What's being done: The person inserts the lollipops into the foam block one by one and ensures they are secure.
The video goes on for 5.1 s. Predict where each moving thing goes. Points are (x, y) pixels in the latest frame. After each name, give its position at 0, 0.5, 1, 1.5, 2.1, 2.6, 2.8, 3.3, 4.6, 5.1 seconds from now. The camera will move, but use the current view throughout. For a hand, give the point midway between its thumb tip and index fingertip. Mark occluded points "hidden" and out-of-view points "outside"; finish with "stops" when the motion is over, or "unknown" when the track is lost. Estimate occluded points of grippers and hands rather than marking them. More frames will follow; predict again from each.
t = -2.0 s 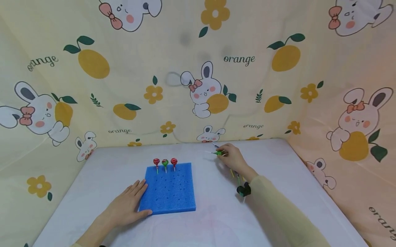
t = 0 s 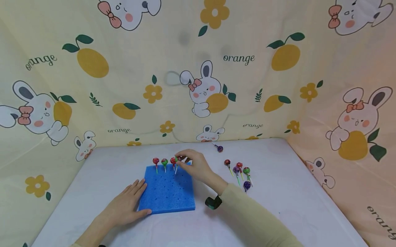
green lollipop: (178, 160) (168, 163) (161, 164) (158, 168) stops
right hand: (179, 160) (169, 162) (163, 164) (159, 167) (158, 169) (157, 170) (156, 171) (155, 169) (180, 155) (199, 147)

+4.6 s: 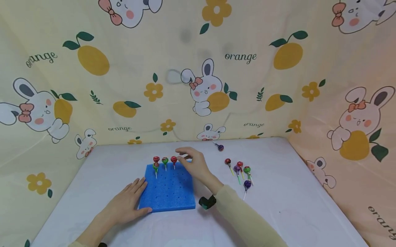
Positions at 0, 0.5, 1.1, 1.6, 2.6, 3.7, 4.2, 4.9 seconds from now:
right hand: (181, 154) (199, 146) (218, 141) (222, 142) (222, 147) (223, 147) (221, 146) (215, 146)

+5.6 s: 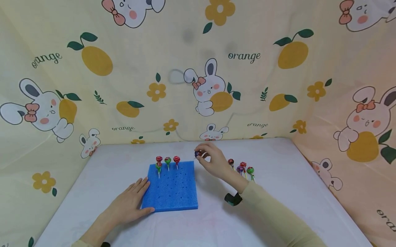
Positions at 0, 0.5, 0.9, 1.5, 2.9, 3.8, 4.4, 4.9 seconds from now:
purple lollipop: (198, 154) (185, 158) (177, 162) (170, 166) (167, 169) stops
right hand: (200, 154) (187, 158) (179, 160) (172, 165) (168, 168) (168, 166) (181, 163) (202, 158)

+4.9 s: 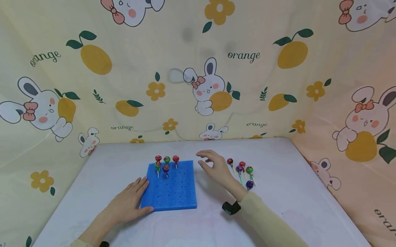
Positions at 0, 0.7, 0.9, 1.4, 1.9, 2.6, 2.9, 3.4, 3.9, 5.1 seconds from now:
red lollipop with yellow stick: (230, 161) (230, 161) (230, 161) (230, 161) (230, 161) (230, 161) (231, 159) (230, 159) (225, 158) (194, 161)
right hand: (201, 158) (226, 157) (230, 157) (235, 158) (232, 160) (231, 161) (232, 159) (230, 159) (225, 157) (195, 161)

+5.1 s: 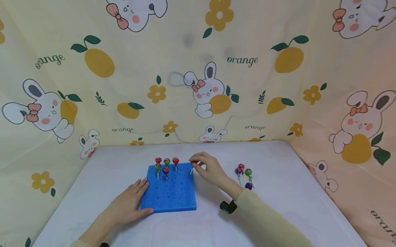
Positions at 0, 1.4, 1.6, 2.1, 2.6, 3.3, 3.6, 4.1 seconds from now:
red lollipop with yellow stick: (194, 163) (179, 168) (178, 168) stops
right hand: (195, 163) (179, 168) (178, 169) (176, 170) (176, 171) (178, 169) (184, 168) (199, 167)

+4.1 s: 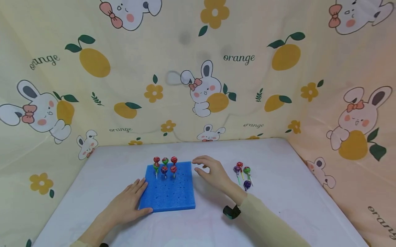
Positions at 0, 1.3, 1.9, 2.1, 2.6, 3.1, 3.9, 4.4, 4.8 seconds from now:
dark purple lollipop with white stick: (247, 184) (247, 184) (247, 184) (247, 184) (247, 184) (247, 184) (242, 180) (231, 176) (221, 175)
right hand: (197, 166) (248, 173) (251, 180) (250, 181) (250, 183) (250, 184) (245, 180) (232, 175) (222, 174)

